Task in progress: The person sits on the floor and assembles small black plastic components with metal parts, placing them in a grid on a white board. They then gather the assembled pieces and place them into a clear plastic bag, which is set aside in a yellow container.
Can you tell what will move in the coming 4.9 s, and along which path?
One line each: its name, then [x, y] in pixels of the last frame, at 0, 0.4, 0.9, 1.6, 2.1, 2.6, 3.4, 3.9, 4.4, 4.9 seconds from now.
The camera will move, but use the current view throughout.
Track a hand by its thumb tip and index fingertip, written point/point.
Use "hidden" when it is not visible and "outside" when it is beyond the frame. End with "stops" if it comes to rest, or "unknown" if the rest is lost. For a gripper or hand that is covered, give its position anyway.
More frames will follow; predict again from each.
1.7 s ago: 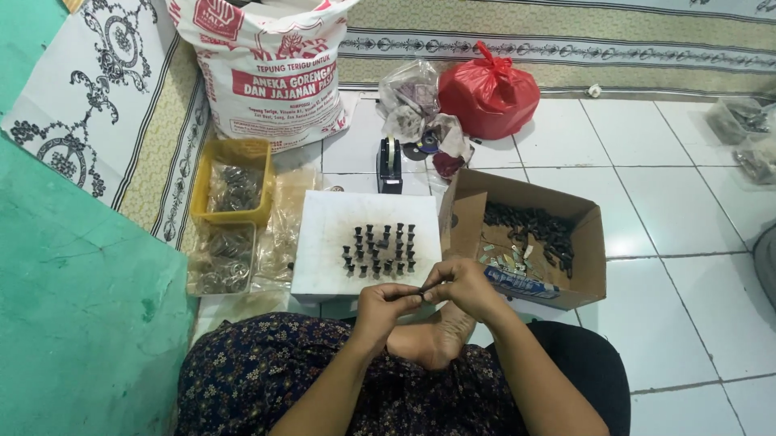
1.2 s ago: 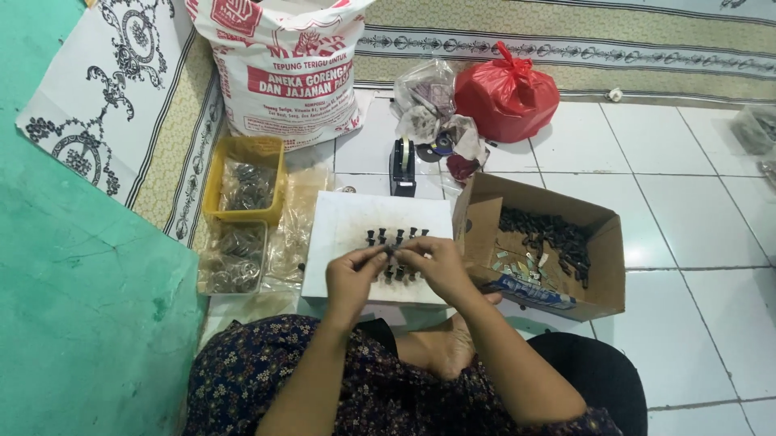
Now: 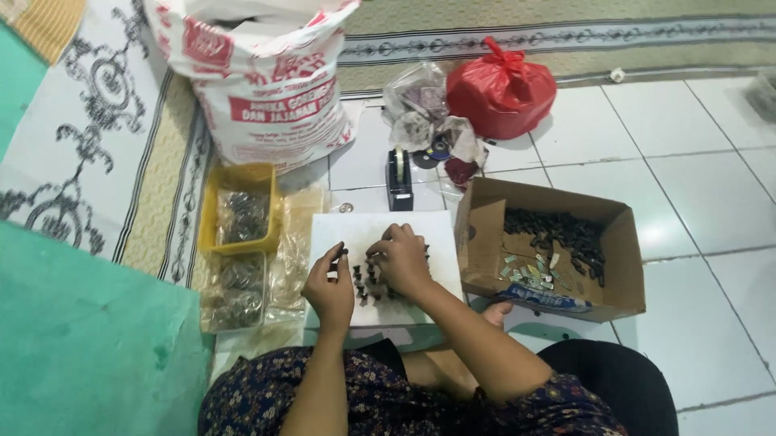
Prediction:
small black plastic component: hidden hidden [554, 238] [542, 236] [513, 245] [456, 295] [450, 317] [453, 319] [414, 283] [352, 256]
left hand: [343, 259]/[340, 246] [480, 240]/[484, 228] [529, 248]/[526, 243] [540, 249]/[536, 244] [476, 289]/[471, 282] [441, 312]/[438, 297] [444, 321]/[442, 309] [448, 322]/[444, 312] [410, 289]/[406, 278] [332, 244]/[337, 237]
right hand: [373, 259]/[373, 256] [535, 236]/[534, 230] [553, 247]/[550, 237] [542, 236]/[539, 233] [509, 244]/[514, 232] [458, 297]/[456, 289] [456, 320]/[454, 316] [453, 324]/[453, 312] [420, 290]/[420, 282] [356, 255]/[357, 248]

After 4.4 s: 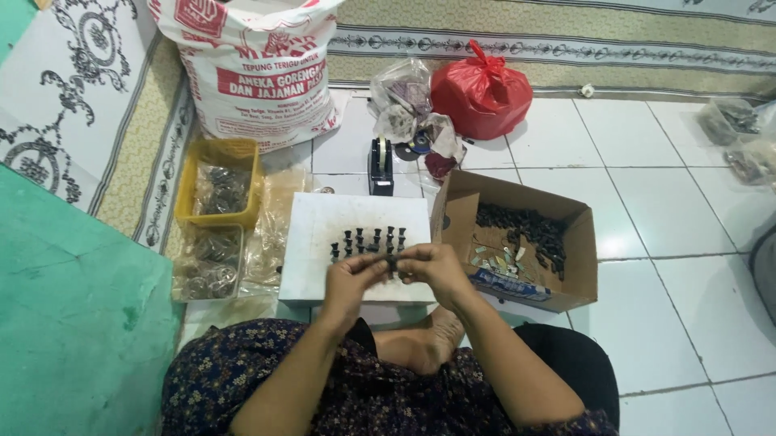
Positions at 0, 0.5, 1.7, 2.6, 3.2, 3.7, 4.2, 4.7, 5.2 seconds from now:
small black plastic component: [392, 259] [334, 232] stops
small black plastic component: hidden hidden hidden hidden [504, 229] [494, 240] [495, 251] [414, 289] [408, 293]
left hand: [388, 263]/[385, 254] [314, 218]/[320, 212] [399, 205]/[393, 192] [501, 243]/[497, 240] [504, 236]/[502, 226] [497, 236]/[487, 234] [450, 270]/[443, 261] [408, 296]/[405, 283] [404, 298]/[401, 287]
right hand: [397, 266]/[397, 259] [337, 231]/[339, 225] [483, 229]/[483, 222] [517, 236]/[514, 234] [501, 231]/[499, 232] [495, 239]/[490, 238] [493, 246]/[491, 244] [420, 287]/[419, 288] [411, 295]/[411, 293]

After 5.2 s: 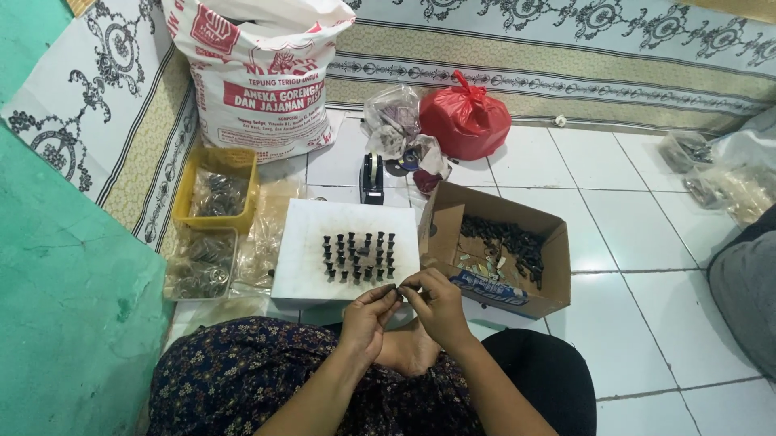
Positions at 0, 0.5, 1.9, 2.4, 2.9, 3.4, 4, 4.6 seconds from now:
small black plastic component: [399, 288] [408, 299] [317, 272] stops
left hand: [394, 296]/[391, 286] [405, 305]/[404, 294] [308, 255]/[304, 249] [326, 254]/[320, 243] [493, 245]/[487, 238] [467, 241]/[464, 237] [473, 254]/[472, 254] [476, 255]/[473, 248]
right hand: [402, 289]/[402, 287] [411, 302]/[410, 299] [324, 276]/[325, 271] [403, 257]/[402, 249] [521, 260]/[520, 256] [507, 257]/[502, 249] [486, 259]/[486, 257] [504, 255]/[500, 249]

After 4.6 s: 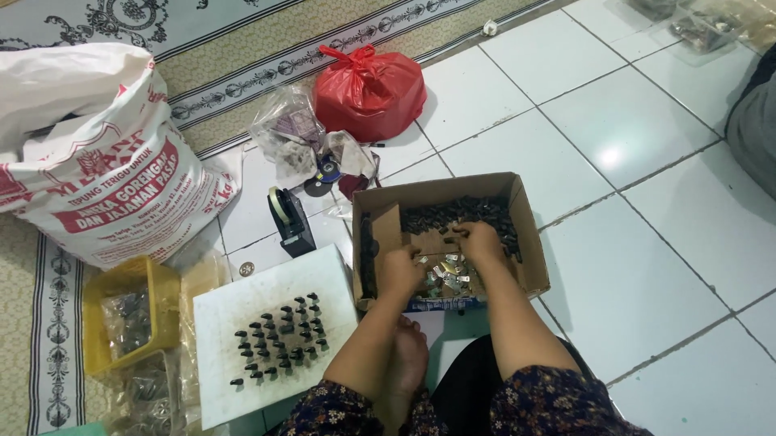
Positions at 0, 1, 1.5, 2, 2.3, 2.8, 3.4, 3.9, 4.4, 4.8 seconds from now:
small black plastic component: [460, 230] [415, 268] [412, 290] [325, 391] [326, 396] [334, 397] [339, 401] [249, 378] [224, 375] [232, 372]
left hand: [421, 264]/[418, 254] [414, 276]/[415, 268] [389, 333]/[379, 313] [335, 402]/[329, 382] [334, 402]/[329, 384] [338, 405]/[334, 390] [340, 411]/[336, 396] [250, 391]/[246, 377] [217, 366]/[217, 355] [220, 364]/[221, 353]
right hand: [461, 240]/[456, 233] [422, 264]/[421, 264] [412, 282]/[411, 280] [324, 380]/[331, 386] [325, 386]/[330, 387] [335, 393]/[338, 388] [342, 397]/[349, 389] [254, 385]/[256, 372] [232, 369]/[235, 364] [241, 363]/[242, 363]

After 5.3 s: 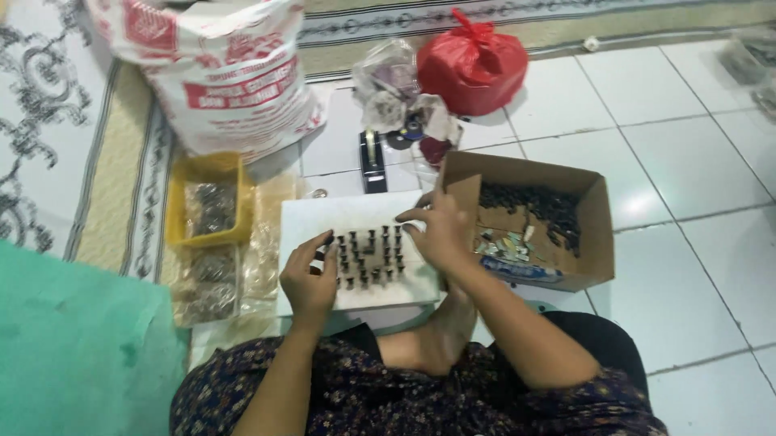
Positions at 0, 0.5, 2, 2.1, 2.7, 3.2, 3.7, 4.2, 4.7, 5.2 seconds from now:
small black plastic component: hidden hidden [527, 212] [521, 214] [433, 277] [423, 293] [435, 300] [433, 302] [350, 258] [304, 259]
left hand: [331, 250]/[330, 232] [529, 229]/[529, 224] [501, 245]/[497, 239] [491, 252]/[489, 243] [428, 283]/[426, 276] [422, 294]/[420, 288] [434, 302]/[432, 297] [432, 303]/[429, 297] [350, 265]/[346, 255] [294, 253]/[295, 245]
right hand: [406, 230]/[402, 222] [565, 231]/[570, 221] [531, 212]/[527, 211] [526, 210]/[522, 211] [439, 276]/[438, 262] [435, 297]/[427, 287] [442, 305]/[438, 295] [437, 305]/[437, 295] [356, 263]/[357, 251] [310, 257]/[311, 254]

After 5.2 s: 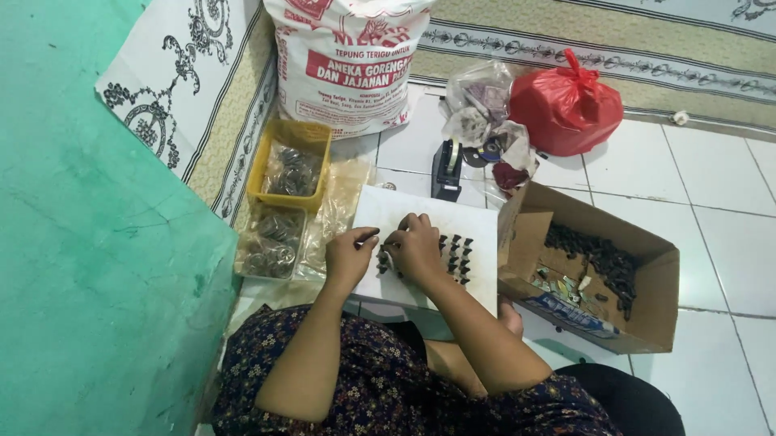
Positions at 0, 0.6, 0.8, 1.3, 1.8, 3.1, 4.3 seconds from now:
small black plastic component: hidden hidden hidden hidden hidden [566, 272] [514, 311]
left hand: [375, 239]/[377, 231] [381, 239]/[380, 224] [451, 239]/[453, 221] [577, 270]/[575, 267] [564, 283]/[566, 274] [562, 288]/[546, 276] [514, 317]/[511, 308]
right hand: [390, 247]/[391, 244] [426, 241]/[424, 232] [533, 241]/[534, 232] [612, 287]/[612, 280] [596, 293]/[602, 292] [559, 278]/[562, 271] [519, 319]/[516, 307]

